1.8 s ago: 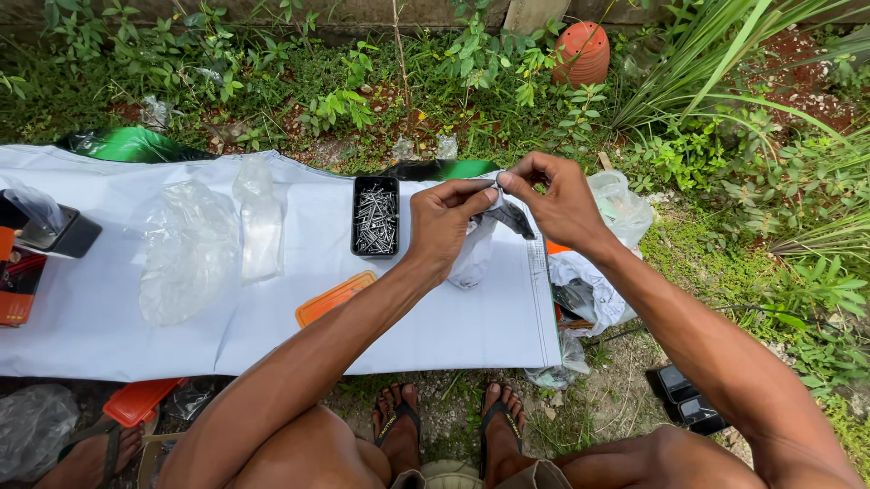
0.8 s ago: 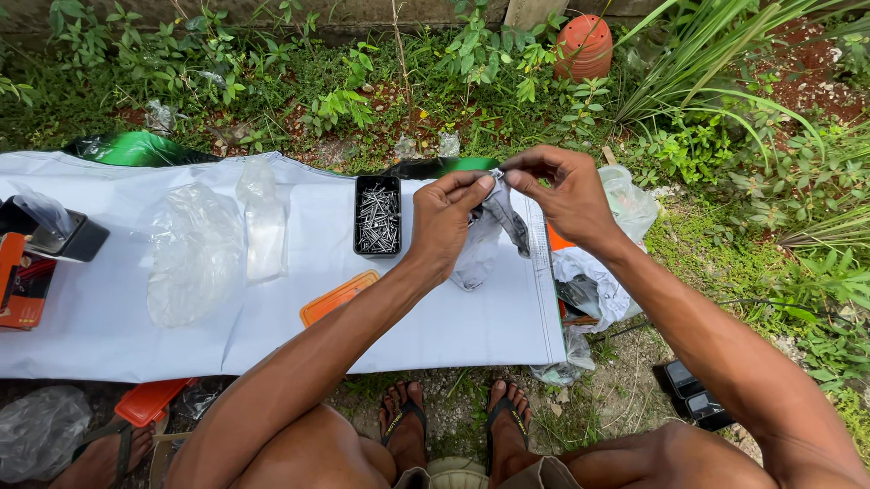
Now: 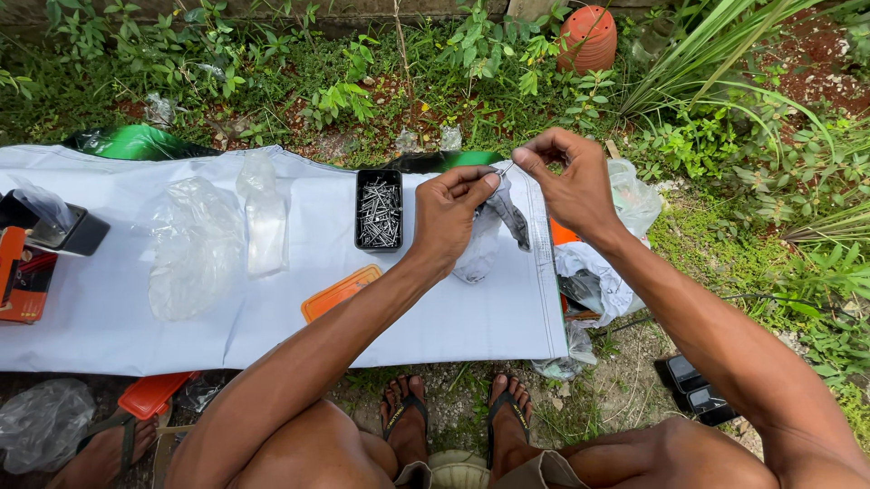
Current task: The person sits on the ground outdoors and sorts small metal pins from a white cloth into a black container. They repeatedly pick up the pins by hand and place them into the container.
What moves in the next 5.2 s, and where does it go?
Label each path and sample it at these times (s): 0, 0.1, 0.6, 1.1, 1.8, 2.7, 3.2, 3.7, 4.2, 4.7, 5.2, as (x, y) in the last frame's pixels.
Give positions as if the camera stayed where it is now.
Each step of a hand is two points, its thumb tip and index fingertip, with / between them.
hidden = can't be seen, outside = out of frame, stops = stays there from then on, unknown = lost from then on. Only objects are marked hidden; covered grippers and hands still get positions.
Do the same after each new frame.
stained white cloth rag: (488, 225) (489, 226) (489, 224) (488, 216) (488, 225) (483, 232) (457, 262) (441, 255) (475, 249) (473, 261) (482, 255)
thin metal pin: (507, 168) (499, 173) (507, 167) (500, 177) (499, 175) (496, 174) (458, 190) (546, 196) (619, 202) hidden hidden
left hand: (497, 176)/(494, 168) (496, 175)/(493, 168) (497, 172)/(493, 163) (481, 169)/(484, 164) (501, 182)/(494, 174) (495, 181)/(487, 172) (431, 245)/(433, 241) (489, 232)/(486, 225) (463, 235)/(461, 234) (463, 250)/(461, 249) (475, 244)/(473, 244)
right hand: (513, 150)/(520, 156) (504, 161)/(511, 167) (516, 144)/(518, 153) (511, 156)/(516, 160) (504, 163)/(510, 169) (501, 157)/(507, 165) (463, 170)/(464, 169) (423, 182)/(421, 173) (635, 201)/(636, 218) (601, 215)/(594, 217) (611, 215)/(606, 215)

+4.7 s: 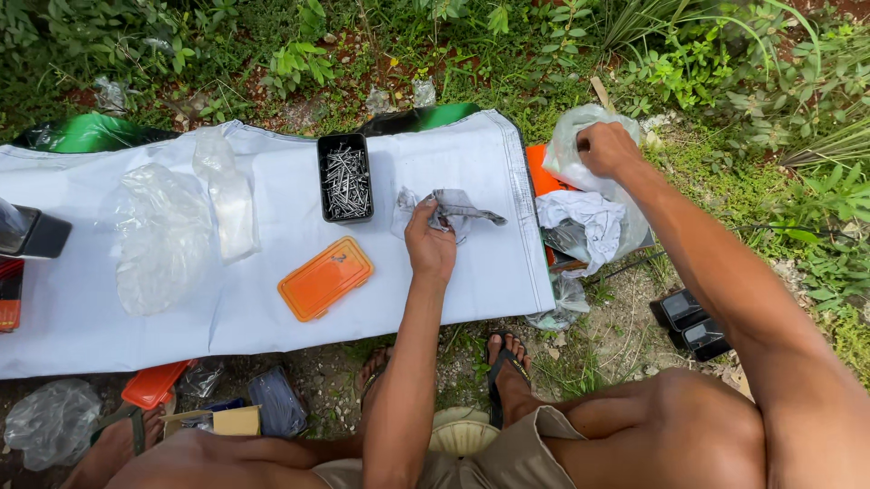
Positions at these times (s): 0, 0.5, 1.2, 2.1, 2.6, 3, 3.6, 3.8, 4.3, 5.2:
left hand: (433, 199)/(432, 198) (445, 193)/(444, 193) (439, 193)/(440, 191) (439, 198)/(440, 196) (452, 196)/(442, 189) (454, 199)/(442, 193) stops
right hand: (585, 149)/(577, 152) (596, 148)/(590, 148) (605, 126)/(610, 136) (471, 194)/(459, 188) (472, 207)/(471, 192) (465, 179)/(465, 169) (458, 187)/(459, 182) (453, 194)/(453, 190) (459, 175)/(463, 171) (459, 183)/(462, 182)

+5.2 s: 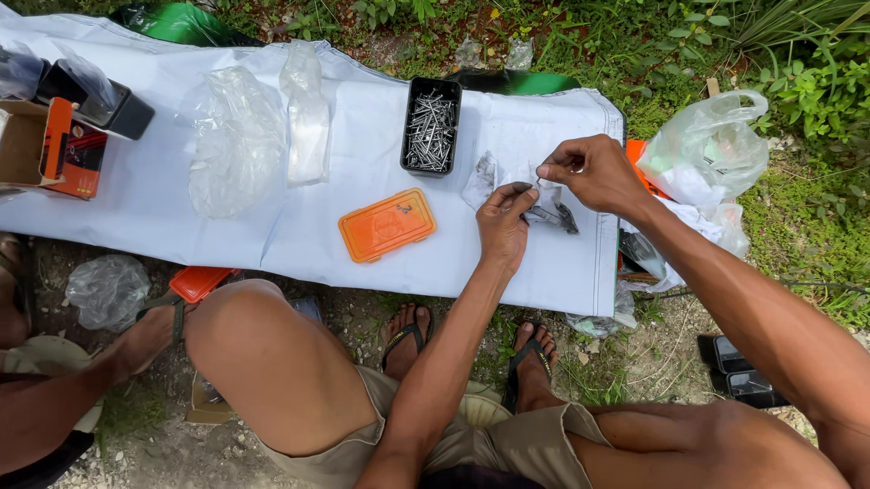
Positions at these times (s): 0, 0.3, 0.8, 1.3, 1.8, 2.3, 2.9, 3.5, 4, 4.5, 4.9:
right hand: (546, 172)/(549, 172) (548, 167)/(551, 166) (541, 173)/(545, 174) (532, 187)/(537, 189) (538, 170)/(545, 171) (530, 182)/(533, 180) (531, 180)/(535, 178) (540, 169)/(546, 167) (531, 181)/(535, 179) (537, 171)/(544, 170) (533, 176)/(540, 177)

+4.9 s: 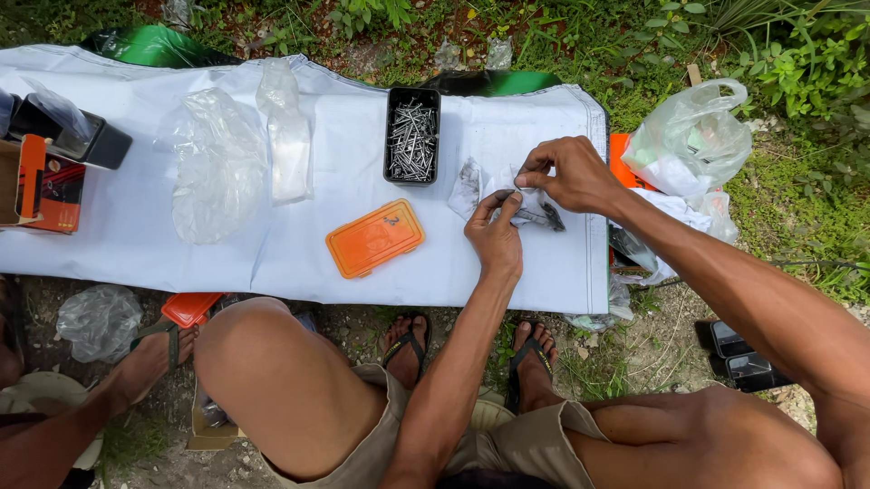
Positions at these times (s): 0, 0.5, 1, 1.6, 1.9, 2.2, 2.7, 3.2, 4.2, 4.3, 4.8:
thin metal pin: (517, 189) (514, 189) (517, 188) (517, 187) (509, 194) (508, 195) (510, 194) (513, 190) (535, 160) (529, 171) (511, 185)
left hand: (520, 194)/(510, 190) (518, 193)/(508, 190) (518, 193)/(508, 190) (515, 196)/(506, 191) (516, 195)/(504, 191) (514, 197)/(504, 193) (516, 196)/(505, 192) (514, 198)/(504, 193) (490, 200)/(493, 188) (489, 197)/(492, 187) (507, 196)/(501, 192)
right hand: (518, 180)/(525, 180) (517, 185)/(523, 184) (519, 183)/(526, 182) (518, 177)/(527, 179) (509, 190)/(520, 188) (509, 187)/(519, 192) (509, 183)/(522, 187) (512, 175)/(524, 183) (542, 135)/(551, 146) (532, 146)/(543, 154) (509, 170)/(523, 176)

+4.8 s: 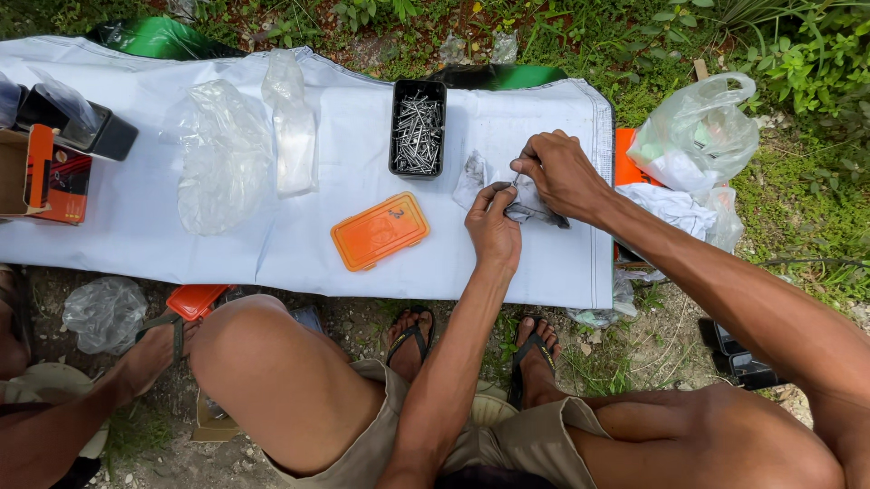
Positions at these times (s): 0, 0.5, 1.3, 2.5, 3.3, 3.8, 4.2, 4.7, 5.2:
thin metal pin: (517, 178) (509, 181) (507, 186) (514, 174) (505, 184) (429, 110) (595, 60) (689, 141) (673, 135)
right hand: (515, 163)/(528, 168) (513, 175)/(524, 173) (506, 178)/(517, 179) (515, 153)/(529, 158) (501, 172)/(514, 178) (425, 120)/(434, 119) (581, 63)/(589, 61) (684, 147)/(676, 148) (675, 144)/(666, 142)

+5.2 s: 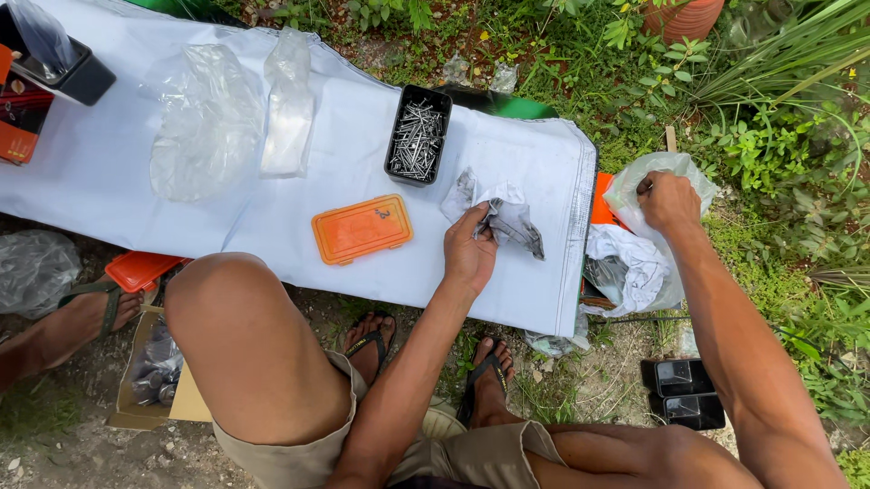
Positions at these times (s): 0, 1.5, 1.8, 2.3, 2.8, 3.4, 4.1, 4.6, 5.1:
stained white cloth rag: (502, 212) (495, 215) (500, 216) (506, 226) stops
thin metal pin: hidden (491, 196) (489, 197) (497, 209) (500, 215) (506, 213) (506, 211) (509, 201) (501, 210)
left hand: (486, 208)/(486, 206) (485, 207)/(483, 205) (489, 206)/(485, 200) (501, 213)/(495, 206) (505, 217)/(497, 213) (507, 217)/(498, 212) (503, 217)/(495, 210) (486, 211)/(485, 211) (496, 216)/(492, 211)
right hand: (645, 196)/(637, 193) (495, 229)/(500, 202) (508, 221)/(513, 216) (504, 206)/(510, 205) (505, 212)/(510, 214) (511, 205)/(515, 206) (510, 204)/(513, 202) (514, 199)/(514, 195) (508, 209)/(505, 204)

